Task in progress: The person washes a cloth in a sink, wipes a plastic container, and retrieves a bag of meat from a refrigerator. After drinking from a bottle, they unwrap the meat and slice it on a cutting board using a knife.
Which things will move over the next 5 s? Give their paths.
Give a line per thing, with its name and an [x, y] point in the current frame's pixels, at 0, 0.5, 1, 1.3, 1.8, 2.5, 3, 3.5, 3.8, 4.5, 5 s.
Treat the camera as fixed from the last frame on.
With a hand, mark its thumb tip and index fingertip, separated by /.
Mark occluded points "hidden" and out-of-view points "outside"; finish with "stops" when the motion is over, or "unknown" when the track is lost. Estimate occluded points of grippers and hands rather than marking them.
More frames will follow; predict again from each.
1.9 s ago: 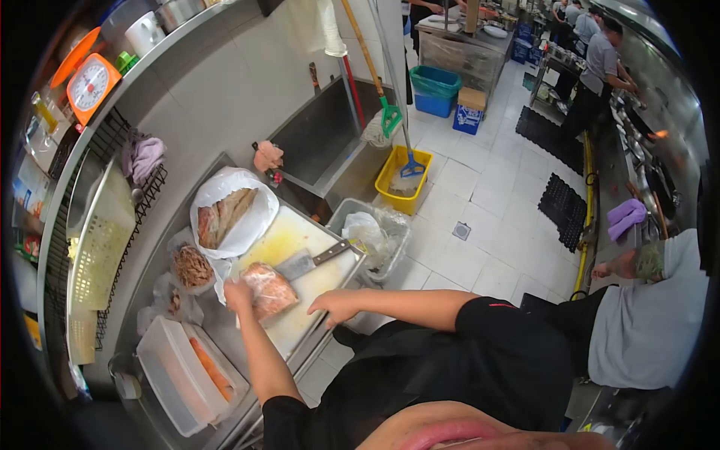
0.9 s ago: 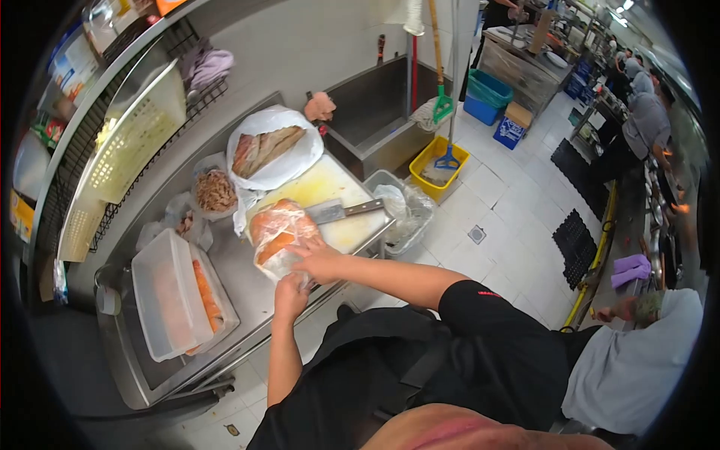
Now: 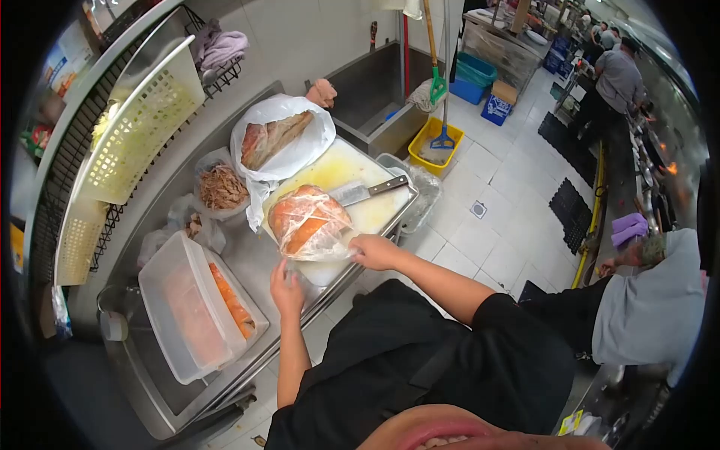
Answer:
metal faucet handle: hidden hidden [133, 292] [133, 292] [129, 290] [118, 303] [134, 290] stops
left hand: [296, 277]/[286, 260] [311, 330]/[310, 335] [290, 357]/[288, 355] [226, 392]/[224, 394] [130, 292]/[127, 284] [123, 318]/[123, 310] [148, 353]/[150, 353] [170, 385]/[168, 381] [149, 414]/[147, 412] unknown
right hand: [354, 258]/[352, 249] [456, 294]/[464, 298] [430, 379]/[435, 376] [323, 363]/[326, 361] [238, 421]/[238, 415] [117, 319]/[115, 316] [134, 289]/[133, 293] [176, 371]/[178, 369] [174, 383]/[175, 376] [169, 447]/[157, 434] unknown

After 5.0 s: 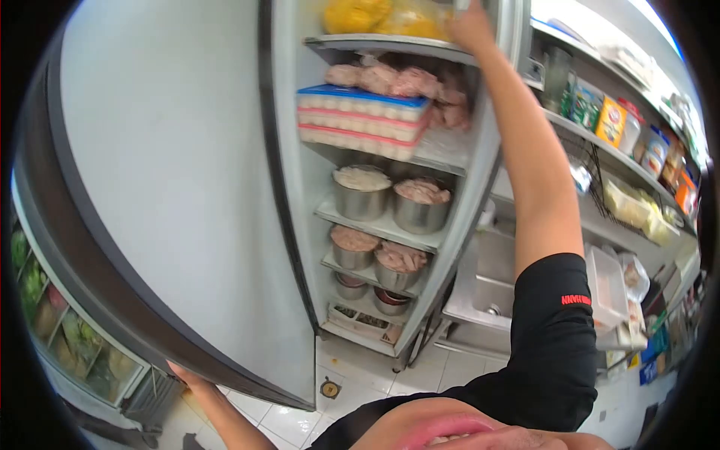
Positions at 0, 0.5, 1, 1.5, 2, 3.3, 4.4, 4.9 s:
grey refrigerator door: [180, 208] [172, 212] [390, 311] stops
clear plastic water bottle: [462, 11] [464, 2] [451, 340] [489, 366] [503, 371] [621, 398] [639, 392] [554, 356]
blue bottle cap: hidden hidden [433, 298] [475, 344] [504, 342] [501, 331] [505, 327] [528, 320]
left hand: [168, 347]/[171, 328] [127, 340]/[127, 335] [466, 303]/[445, 287] [490, 329]/[464, 341] [502, 350]/[506, 342] [502, 342]/[507, 329] [503, 334]/[511, 321] [529, 331]/[531, 311]
right hand: [443, 22]/[470, 13] [451, 18]/[481, 9] [448, 385]/[430, 345] [490, 391]/[503, 371] [493, 401]/[500, 378] [629, 353]/[652, 338] [652, 331]/[674, 322] [544, 378]/[562, 347]

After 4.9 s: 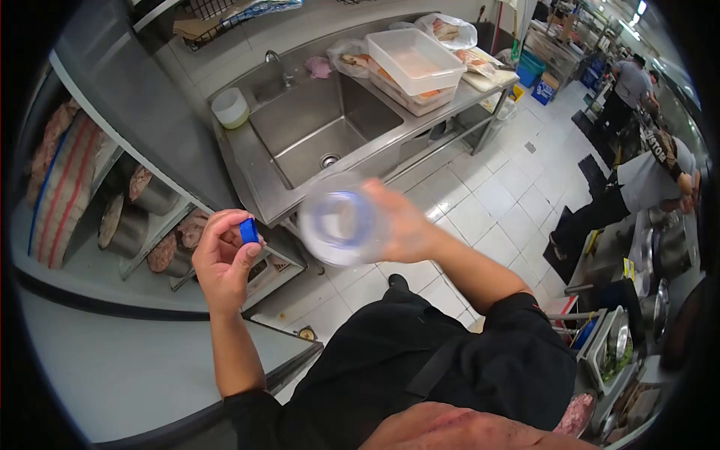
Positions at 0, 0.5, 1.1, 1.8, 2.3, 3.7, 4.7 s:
clear plastic water bottle: [344, 219] [315, 257] [297, 275] [271, 303] [266, 295] hidden hidden
blue bottle cap: [249, 232] [273, 241] [252, 258] [225, 288] [215, 287] hidden hidden
left hand: [260, 243]/[246, 216] [277, 251]/[269, 225] [256, 274]/[243, 252] [223, 299]/[213, 280] [218, 267]/[214, 285] unknown
right hand: [359, 253]/[345, 201] [341, 289]/[329, 251] [327, 305]/[312, 269] [307, 329]/[289, 298] [308, 317]/[294, 284] [316, 246]/[315, 228] [428, 194]/[429, 186]

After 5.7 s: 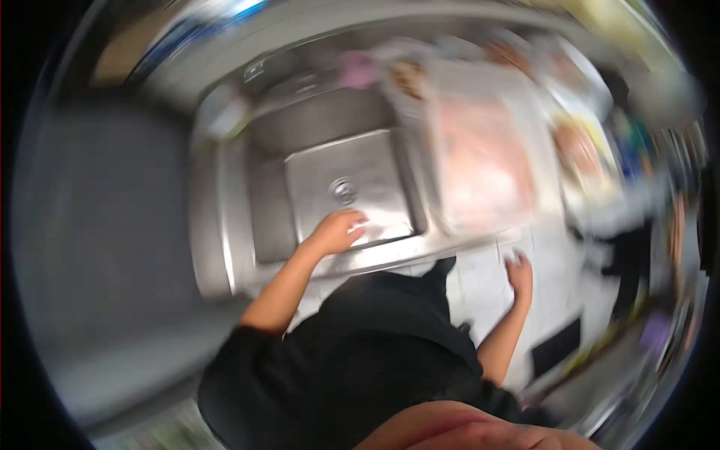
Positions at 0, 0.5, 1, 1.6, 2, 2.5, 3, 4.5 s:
grey refrigerator door: [141, 359] [141, 359] [161, 360] hidden hidden hidden hidden hidden
left hand: [363, 231]/[365, 220] [232, 369]/[236, 369] [188, 360]/[184, 357] [353, 254]/[353, 246] [605, 257]/[609, 250] [567, 225]/[568, 218] [568, 214]/[568, 212] [576, 144]/[570, 125]
right hand: [507, 259]/[514, 251] [501, 257]/[500, 261] [478, 260]/[476, 260] [492, 283]/[494, 289] [535, 306]/[533, 308] [544, 328]/[540, 329] [561, 317]/[556, 318] [605, 166]/[604, 168]

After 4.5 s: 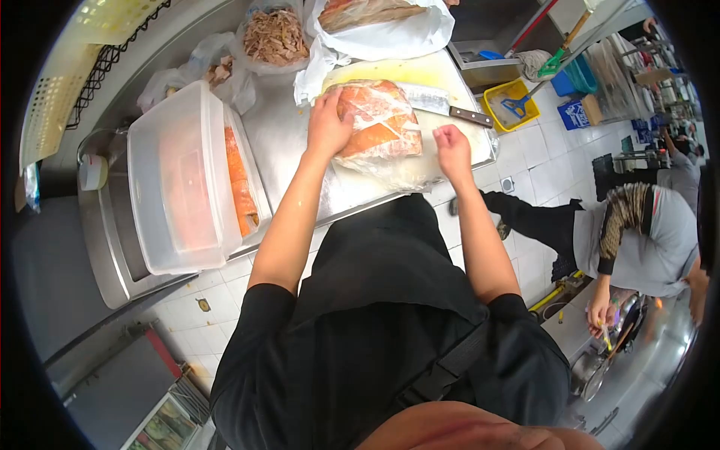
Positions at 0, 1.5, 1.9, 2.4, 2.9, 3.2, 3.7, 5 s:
large piece of orange-brown meat: [372, 121] [372, 124] [371, 126] [363, 130] [369, 130] [366, 130] [372, 137] [356, 122]
clear plastic wrap: [377, 137] [373, 131] [369, 135] [365, 141] [373, 147] [383, 159] [374, 158] [359, 104]
left hand: [350, 114]/[340, 89] [398, 176]/[399, 174] [346, 88]/[339, 82] [345, 124]/[333, 101] [353, 119]/[342, 94] [357, 120]/[344, 93] [363, 121]/[347, 91] [352, 74]/[342, 77]
right hand: [434, 131]/[436, 133] [408, 161]/[420, 150] [409, 166]/[422, 144] [393, 132]/[400, 131] [380, 121]/[383, 117] [368, 120]/[367, 115] [359, 106]/[363, 99] [389, 98]/[388, 92]

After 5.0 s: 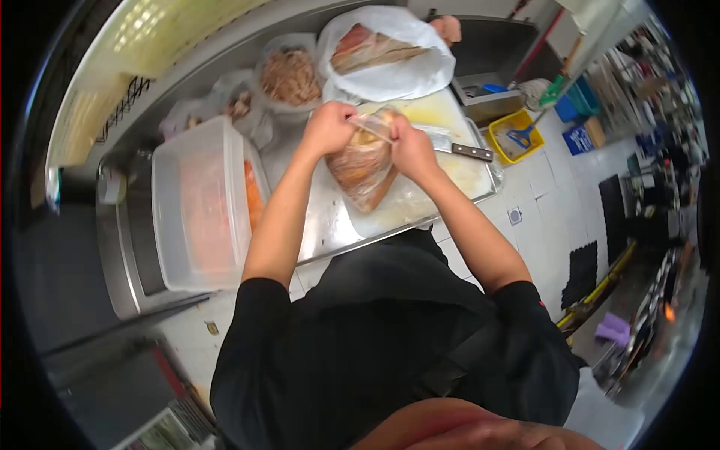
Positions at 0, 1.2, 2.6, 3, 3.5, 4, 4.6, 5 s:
large piece of orange-brown meat: [364, 161] [382, 163] [388, 166] [387, 173] [385, 146] [383, 179] [388, 183] [388, 183]
clear plastic wrap: [367, 144] [381, 169] [405, 159] [397, 150] [399, 137] [416, 142] [349, 148] [443, 144]
left hand: [360, 117]/[351, 119] [399, 119]/[392, 118] [369, 158]/[348, 140] [371, 155]/[361, 134] [375, 169]/[379, 133] [352, 194]/[366, 167] [343, 133]/[343, 130] [456, 125]/[448, 94]
right hand: [393, 139]/[392, 134] [408, 115]/[406, 117] [411, 188]/[436, 161] [414, 163]/[424, 155] [422, 144]/[415, 134] [442, 117]/[436, 108] [356, 148]/[354, 152] [459, 132]/[460, 116]

